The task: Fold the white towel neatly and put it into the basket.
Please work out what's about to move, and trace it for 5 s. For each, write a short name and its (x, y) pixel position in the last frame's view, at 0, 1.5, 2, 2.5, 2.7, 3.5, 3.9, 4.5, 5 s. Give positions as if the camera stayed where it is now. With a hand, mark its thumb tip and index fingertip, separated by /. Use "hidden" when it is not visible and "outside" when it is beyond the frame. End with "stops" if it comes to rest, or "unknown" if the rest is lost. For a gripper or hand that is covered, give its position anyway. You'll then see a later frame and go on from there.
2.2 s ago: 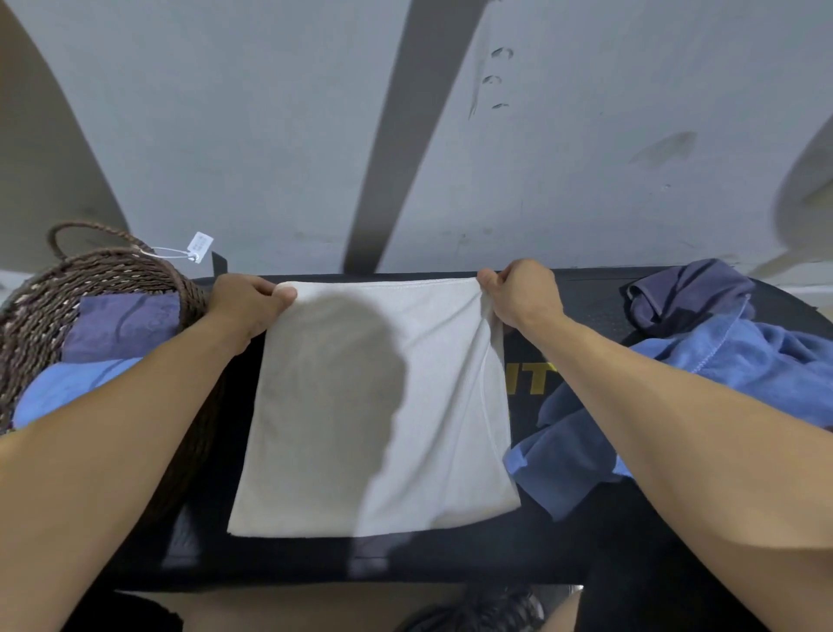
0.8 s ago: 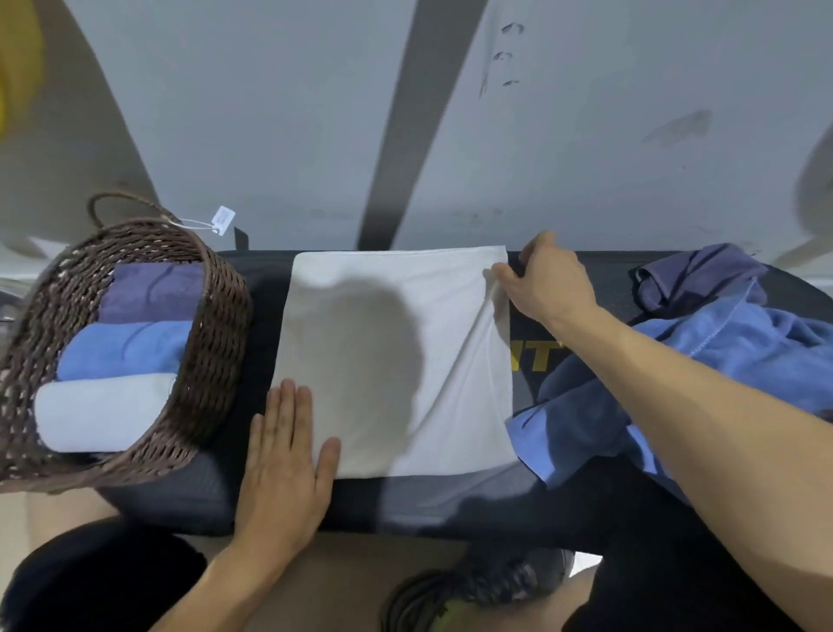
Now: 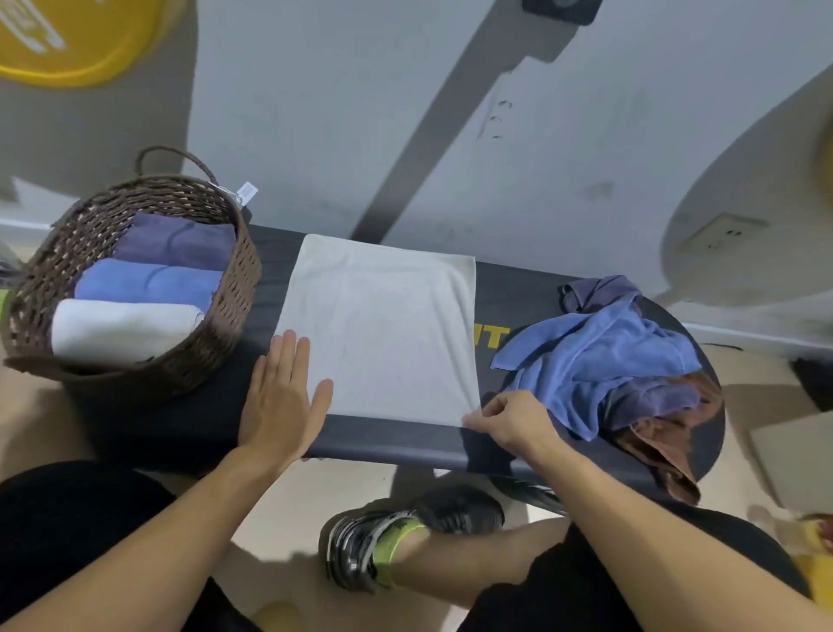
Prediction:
white towel: (384, 332) (360, 342) (361, 341) (375, 371) (379, 420) (372, 414) (375, 408) stops
left hand: (325, 385)/(301, 345) (365, 448)/(360, 417) (354, 414)/(351, 417) (298, 458)/(291, 458) (275, 461)/(274, 471) (284, 357)/(264, 380) (278, 351)/(262, 372) (272, 347)/(257, 381) (269, 441)/(264, 446)
right hand: (465, 417)/(483, 427) (408, 416)/(407, 416) (388, 456)/(390, 406) (420, 415)/(442, 420) (425, 452)/(460, 459) (451, 399)/(459, 412) (473, 380)/(478, 401) (469, 368)/(492, 404) (461, 447)/(486, 454)

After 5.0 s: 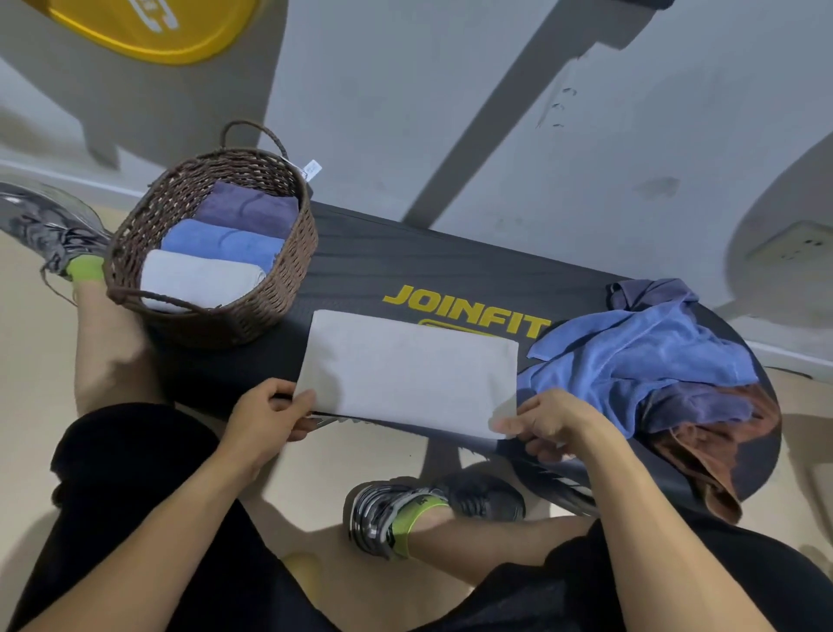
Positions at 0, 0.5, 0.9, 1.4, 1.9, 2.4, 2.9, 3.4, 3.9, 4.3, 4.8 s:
white towel: (409, 374) (407, 377) (404, 374) (403, 377) (402, 377) (414, 379) (477, 381) (426, 362) (418, 380) stops
left hand: (311, 396)/(307, 400) (293, 392)/(273, 388) (436, 373)/(429, 349) (437, 386)/(429, 342) (435, 390)/(428, 346) (443, 386)/(435, 347) (476, 396)/(474, 352) (444, 353)/(467, 364) (399, 380)/(400, 370) (390, 385)/(365, 383) (397, 408)/(378, 424)
right hand: (490, 425)/(514, 436) (498, 417)/(526, 432) (504, 378)/(513, 380) (481, 378)/(520, 373) (473, 370)/(484, 379) (497, 336)/(502, 361) (563, 345)/(569, 372) (438, 380)/(443, 348) (434, 390)/(431, 356) (417, 395)/(419, 356) (420, 395)/(425, 356)

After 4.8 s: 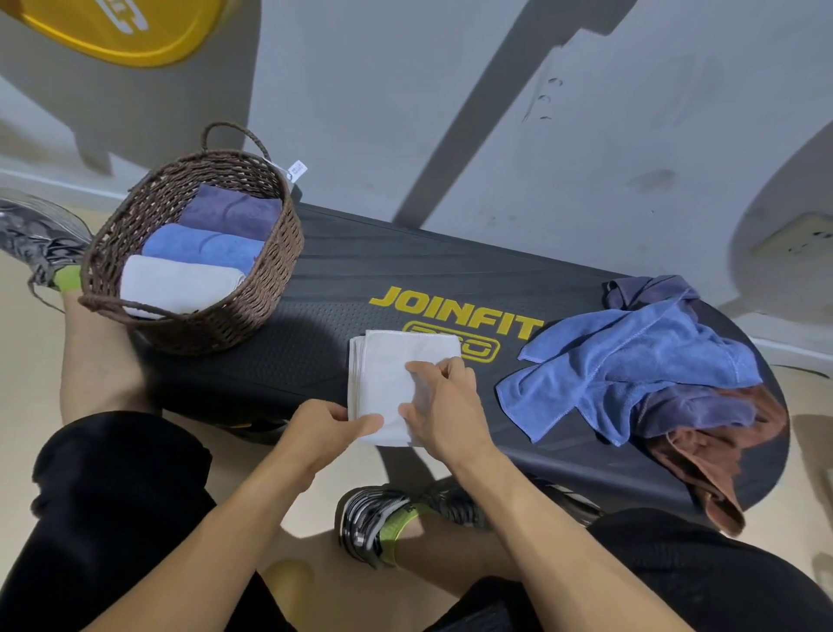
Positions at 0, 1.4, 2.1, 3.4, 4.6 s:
white towel: (398, 384) (407, 376) (408, 392) (409, 377) (438, 368)
left hand: (380, 414)/(361, 430) (392, 451)/(389, 412) (391, 411)/(378, 394) (387, 353)/(354, 368) (437, 345)/(420, 315)
right hand: (404, 401)/(410, 360) (405, 441)/(403, 409) (436, 427)/(432, 405) (438, 349)/(464, 360) (450, 347)/(470, 307)

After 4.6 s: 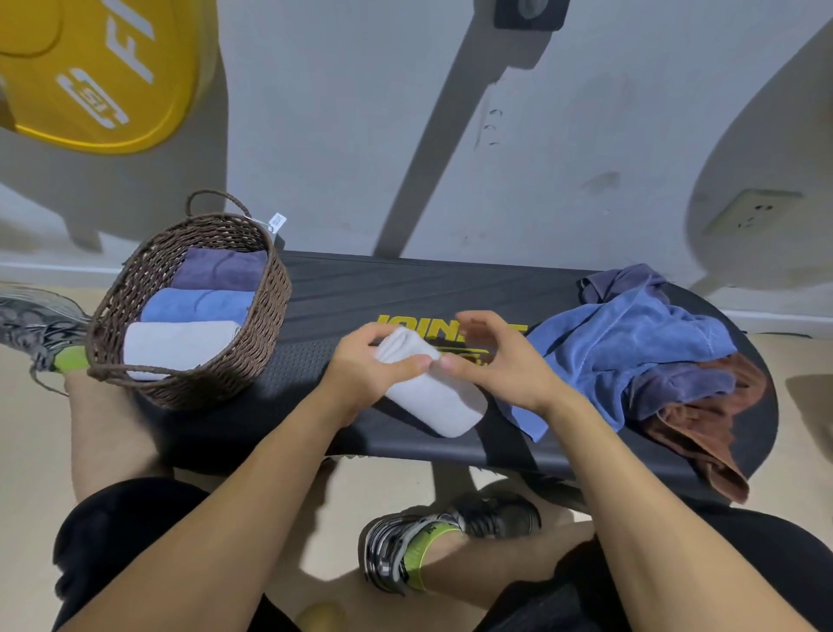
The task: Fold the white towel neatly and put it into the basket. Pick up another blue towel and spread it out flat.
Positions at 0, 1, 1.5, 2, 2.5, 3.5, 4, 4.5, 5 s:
white towel: (432, 383) (254, 274) (199, 278) (186, 346) (189, 344) (169, 339) stops
blue towel: hidden (583, 344) (583, 344) (583, 344) (583, 344) (583, 344) (583, 344) (601, 357) (559, 313)
left hand: (428, 361)/(408, 337) (219, 249)/(221, 246) (168, 257)/(173, 253) (150, 331)/(164, 320) (159, 318)/(168, 313) (120, 280)/(119, 279) (513, 347)/(517, 347) (590, 372)/(584, 349) (526, 302)/(535, 302)
right hand: (438, 361)/(453, 322) (285, 267)/(296, 282) (221, 264)/(234, 262) (200, 339)/(215, 323) (200, 340)/(207, 336) (256, 314)/(258, 291) (608, 360)/(612, 335) (614, 340)/(629, 330) (571, 299)/(584, 311)

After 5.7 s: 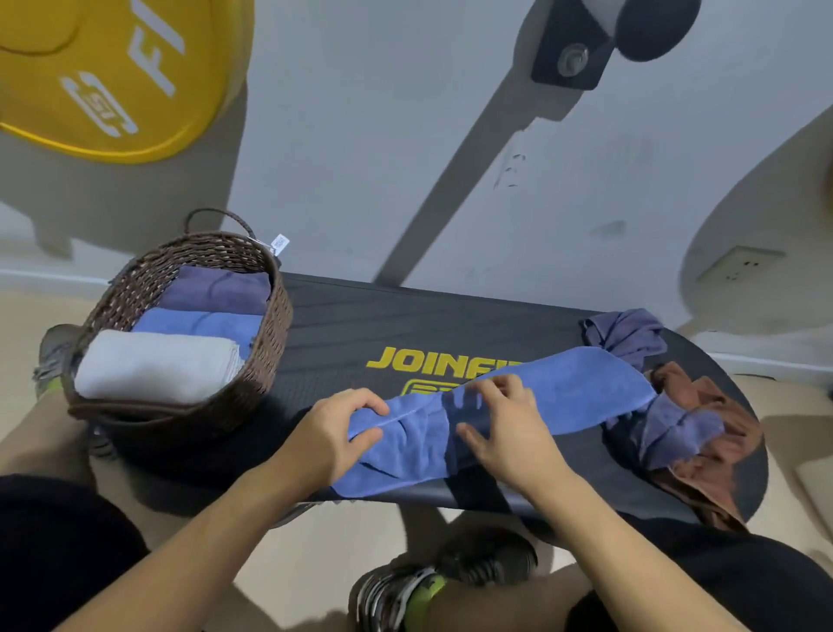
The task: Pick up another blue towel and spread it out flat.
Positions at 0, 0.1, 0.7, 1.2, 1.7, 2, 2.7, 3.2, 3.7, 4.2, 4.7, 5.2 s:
blue towel: (488, 417) (481, 418) (428, 400) (434, 408) (422, 418) (403, 428) (406, 417) (372, 433) (432, 431) (417, 405) (419, 381) (419, 398)
left hand: (375, 430)/(386, 414) (376, 434)/(384, 399) (331, 357)/(337, 362) (317, 382)/(320, 388) (369, 443)/(360, 399) (371, 457)/(369, 455) (390, 466)/(378, 466) (455, 469)/(463, 396) (424, 436)/(379, 422) (395, 379)/(356, 385) (407, 278)/(392, 251) (361, 445)/(349, 405)
right hand: (459, 422)/(465, 390) (461, 428)/(472, 388) (469, 391)/(469, 395) (408, 463)/(410, 404) (459, 430)/(454, 417) (474, 409)/(482, 393) (487, 381)/(504, 357) (444, 456)/(424, 440) (481, 416)/(503, 419) (538, 333)/(515, 345) (558, 326)/(569, 298) (461, 443)/(478, 418)

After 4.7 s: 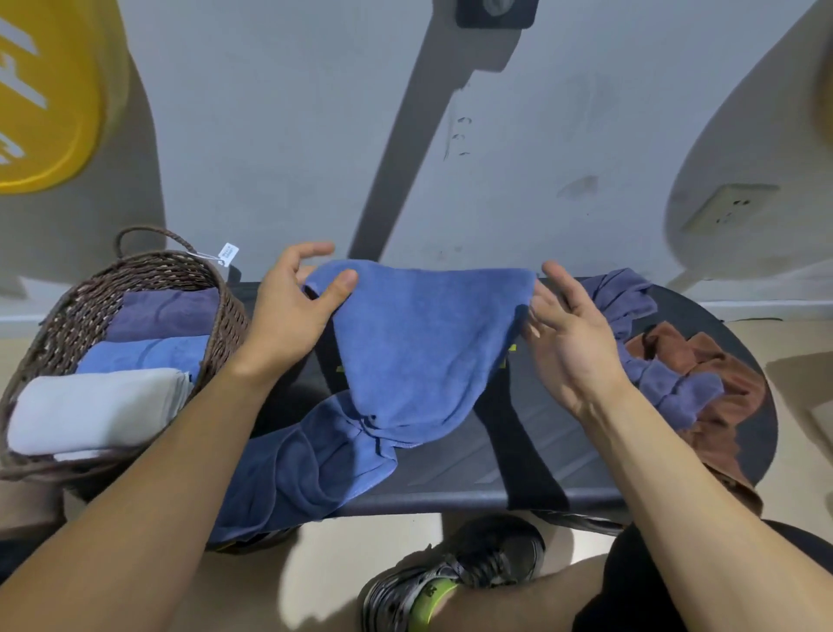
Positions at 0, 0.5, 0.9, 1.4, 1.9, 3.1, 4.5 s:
blue towel: (384, 384) (395, 398) (407, 409) (414, 394) (435, 410) (410, 410) (362, 401)
left hand: (352, 274)/(333, 246) (336, 458)/(320, 415) (377, 481)/(358, 482) (384, 455)/(365, 451) (421, 471)/(392, 474) (355, 468)/(327, 472) (279, 477)/(249, 491)
right hand: (528, 304)/(539, 270) (442, 441)/(459, 410) (455, 386)/(462, 379) (423, 443)/(427, 428) (505, 470)/(521, 460) (377, 314)/(385, 292) (313, 299)/(315, 288)

